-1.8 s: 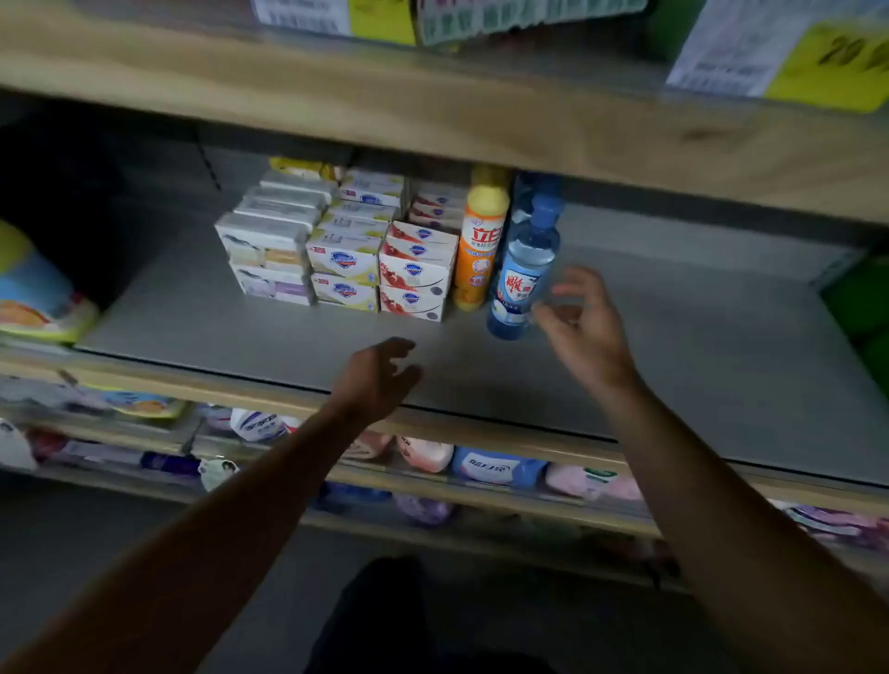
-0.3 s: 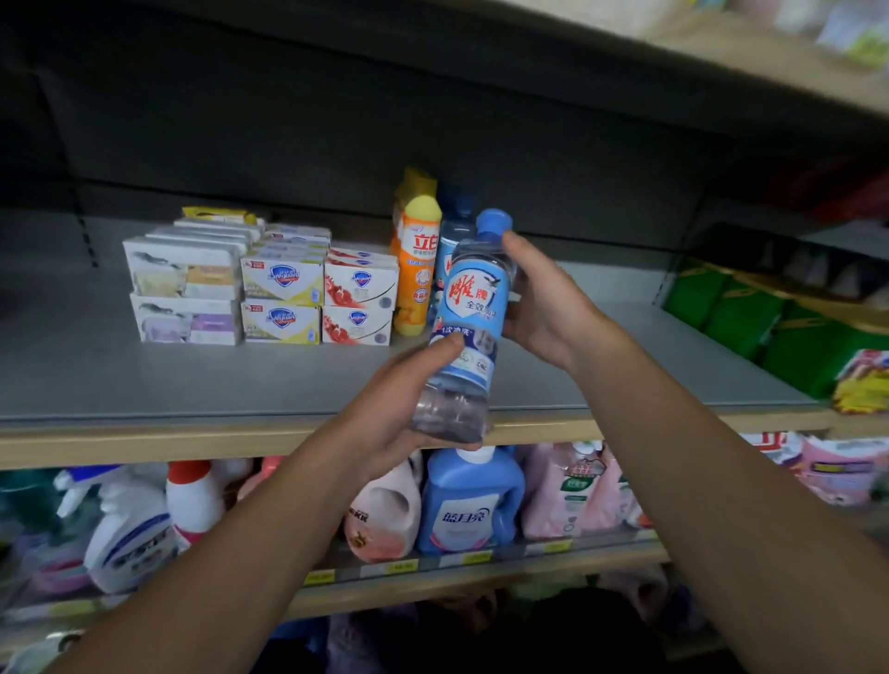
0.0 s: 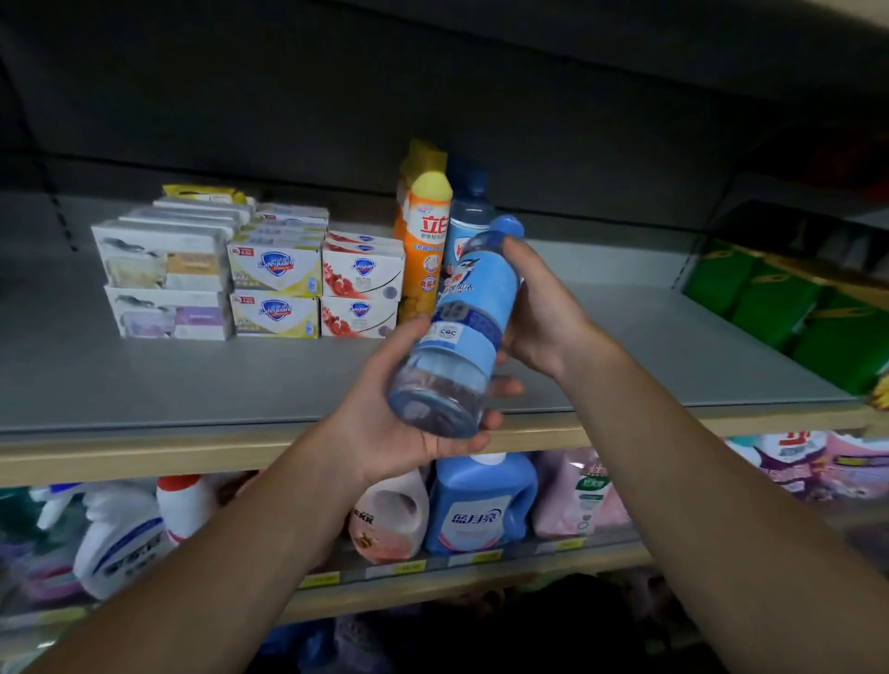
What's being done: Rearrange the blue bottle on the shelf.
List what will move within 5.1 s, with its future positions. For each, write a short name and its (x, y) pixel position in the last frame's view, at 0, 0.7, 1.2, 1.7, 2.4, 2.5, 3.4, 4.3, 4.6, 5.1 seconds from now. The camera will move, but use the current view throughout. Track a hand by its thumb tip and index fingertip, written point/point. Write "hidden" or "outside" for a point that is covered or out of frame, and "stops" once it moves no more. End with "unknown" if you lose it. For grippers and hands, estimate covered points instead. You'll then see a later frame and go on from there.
blue dish soap bottle: (464, 327) (520, 312) (582, 290) (593, 283) (543, 244) (536, 238) (519, 233) (544, 231) stops
blue dish soap bottle: (465, 229) (465, 229) (465, 229) (465, 229) (465, 229) (465, 229) (465, 229) (466, 247) (498, 255) (530, 308)
left hand: (441, 317)/(513, 363) (500, 313)/(565, 350) (576, 340)/(551, 321) (558, 343)/(546, 319) (516, 344)/(492, 325) (514, 344)/(492, 323) (509, 345)/(493, 322) (489, 320)/(476, 300) (499, 307)/(473, 272) (537, 329)/(546, 321)
right hand: (496, 238)/(460, 267) (538, 253)/(505, 275) (572, 234)/(576, 227) (579, 271)/(608, 228) (525, 263)/(540, 256) (517, 257)/(533, 250) (506, 245)/(518, 239) (462, 204)/(474, 199) (507, 231)/(518, 211) (551, 236)/(530, 259)

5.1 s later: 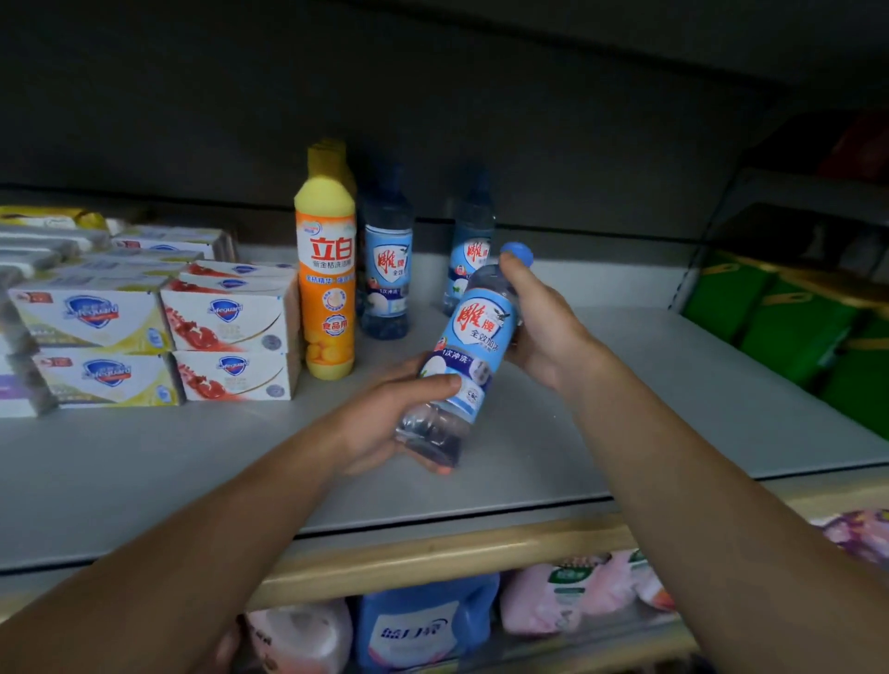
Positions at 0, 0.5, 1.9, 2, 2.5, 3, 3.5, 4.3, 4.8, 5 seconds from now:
blue dish soap bottle: (469, 354) (462, 311) (460, 327) (457, 331) (479, 329) (450, 310) (456, 304) (492, 264) stops
left hand: (462, 394)/(480, 379) (432, 340)/(421, 322) (422, 329)/(470, 370) (418, 325)/(473, 376) (468, 389)/(471, 378) (462, 390)/(436, 337) (460, 356)/(436, 312) (492, 299)/(464, 277) stops
right hand: (492, 258)/(472, 287) (509, 284)/(507, 276) (515, 289)/(489, 290) (506, 293)/(481, 298) (504, 277)/(499, 268) (459, 305)/(471, 253) (513, 376)/(523, 354) stops

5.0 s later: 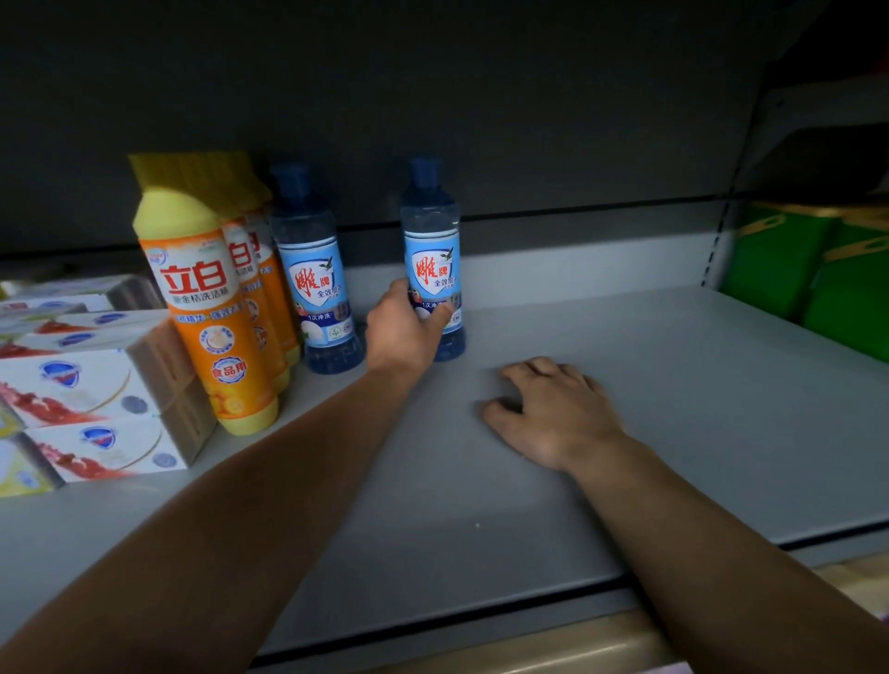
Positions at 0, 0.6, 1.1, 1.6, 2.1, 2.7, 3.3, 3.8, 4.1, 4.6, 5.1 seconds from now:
blue dish soap bottle: (432, 264) (389, 253) stops
blue dish soap bottle: (314, 275) (314, 275) (314, 275) (310, 278) (350, 305) (381, 378) (359, 336) (371, 344) (351, 357) (363, 364) (376, 350)
left hand: (447, 306)/(415, 284) (387, 426)/(385, 397) (371, 443)/(372, 399) (357, 443)/(366, 419) (352, 388)/(342, 338) (280, 395)/(369, 440) (321, 401)/(362, 381) (352, 405)/(380, 392) (282, 379)/(389, 427) (303, 398)/(391, 424) (380, 434)/(391, 389)
right hand: (486, 397)/(499, 366) (485, 400)/(502, 369) (355, 302)/(370, 266) (270, 236)/(310, 208) (295, 226)/(338, 220) (412, 274)/(406, 303) (348, 219)/(384, 237) (359, 232)/(407, 248) (391, 241)/(377, 272) (370, 244)/(387, 267) (331, 312)/(375, 225)

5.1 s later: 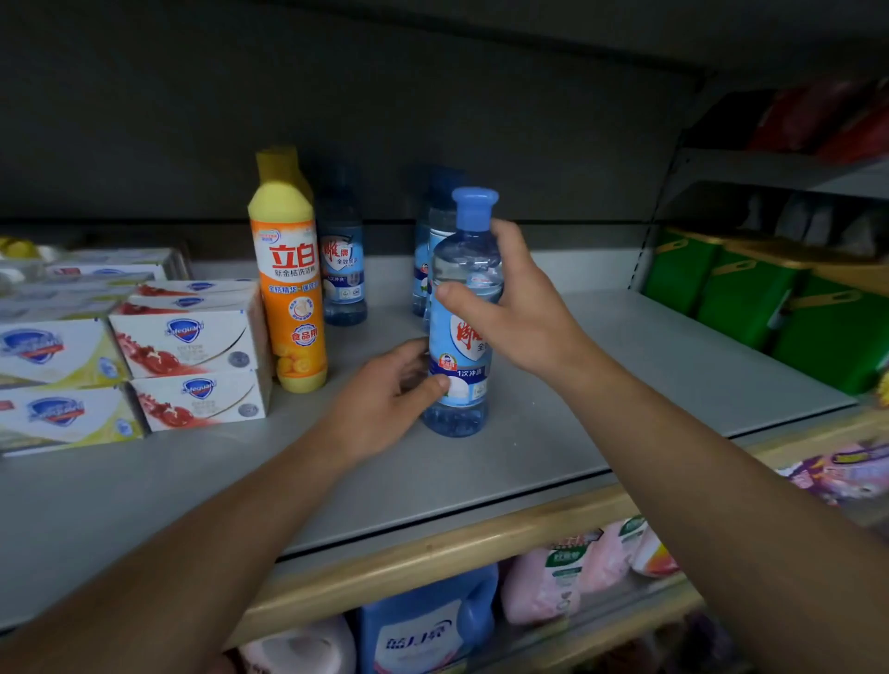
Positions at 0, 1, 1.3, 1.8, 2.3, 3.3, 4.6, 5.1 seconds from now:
blue dish soap bottle: (463, 317) (469, 276) (467, 276) (470, 267) stops
blue dish soap bottle: (342, 252) (342, 252) (342, 252) (342, 252) (342, 252) (357, 269) (356, 341) (355, 325)
left hand: (446, 382)/(457, 348) (427, 408)/(420, 377) (428, 408)/(421, 377) (422, 410)/(411, 381) (317, 458)/(313, 423) (308, 446)/(310, 422) (355, 301)/(353, 309) (371, 270)/(311, 268)
right hand: (439, 288)/(464, 229) (460, 303)/(477, 276) (462, 316)/(473, 293) (473, 333)/(497, 313) (351, 271)/(373, 250) (345, 301)/(364, 296) (384, 418)/(354, 398) (351, 443)/(375, 373)

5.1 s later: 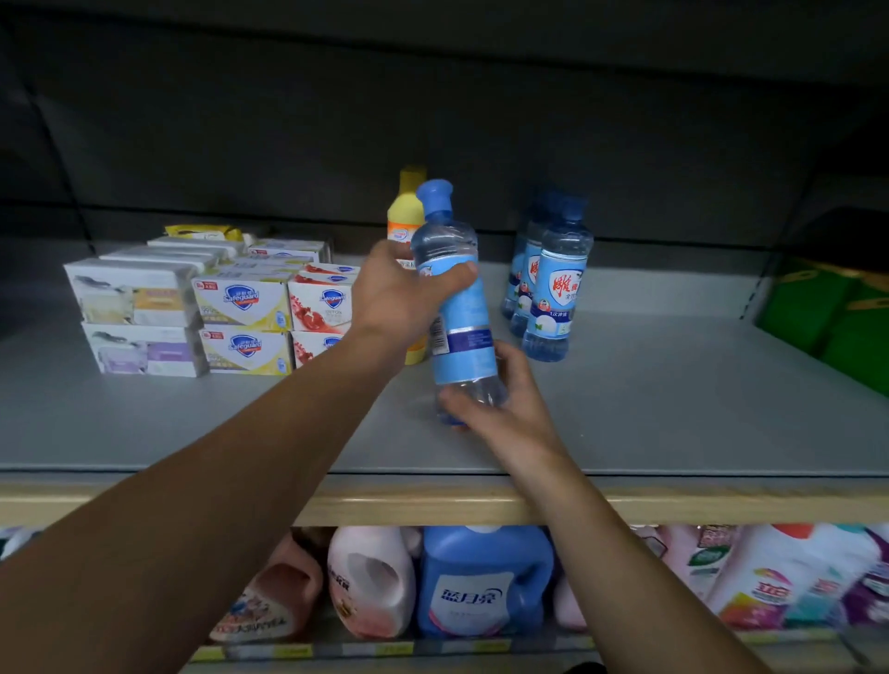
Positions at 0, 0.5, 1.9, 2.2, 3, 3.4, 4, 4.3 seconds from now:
blue dish soap bottle: (456, 306) (477, 314) (567, 325) (584, 316) (583, 296) (588, 296) (582, 297) (576, 280)
left hand: (475, 263)/(429, 258) (458, 280)/(471, 275) (578, 323)/(548, 263) (590, 350)/(566, 313) (592, 325)/(554, 304) (591, 323)/(560, 303) (572, 338)/(538, 315) (483, 413)/(470, 378)
right hand: (441, 394)/(466, 349) (498, 366)/(457, 372) (624, 422)/(640, 400) (625, 422)/(639, 401) (626, 420)/(640, 400) (627, 419)/(642, 402) (628, 421)/(640, 405) (599, 417)/(604, 398)

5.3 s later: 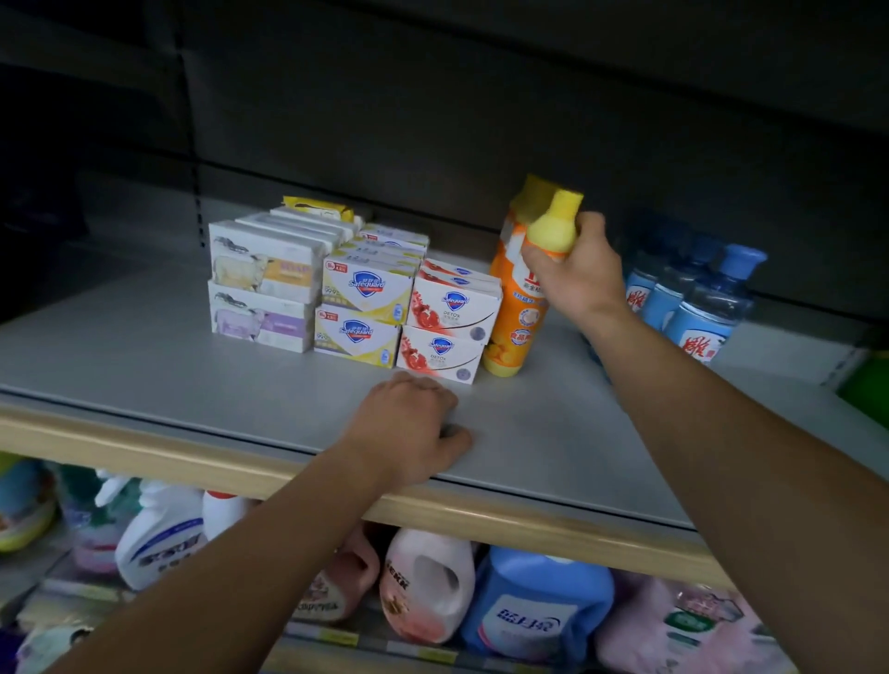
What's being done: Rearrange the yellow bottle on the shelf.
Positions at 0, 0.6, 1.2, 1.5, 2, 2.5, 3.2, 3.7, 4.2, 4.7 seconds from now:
yellow and orange dish soap bottle: (528, 288) (557, 400) (552, 405) (557, 388) (566, 418) (563, 449) (594, 343) (580, 305) (581, 273) (573, 266)
left hand: (464, 430)/(442, 419) (601, 425)/(587, 427) (601, 448)/(578, 436) (592, 445)/(549, 413) (613, 433)/(585, 444) (611, 428)/(640, 476) (622, 406)/(597, 358) (598, 345)/(573, 317) (594, 306)/(572, 286) (585, 299)/(560, 278)
right hand: (528, 242)/(562, 224) (574, 269)/(567, 301) (597, 310)/(588, 312) (595, 270)/(590, 286) (591, 297)/(595, 313) (591, 344)/(574, 368) (707, 344)/(722, 310) (694, 298)/(751, 244) stops

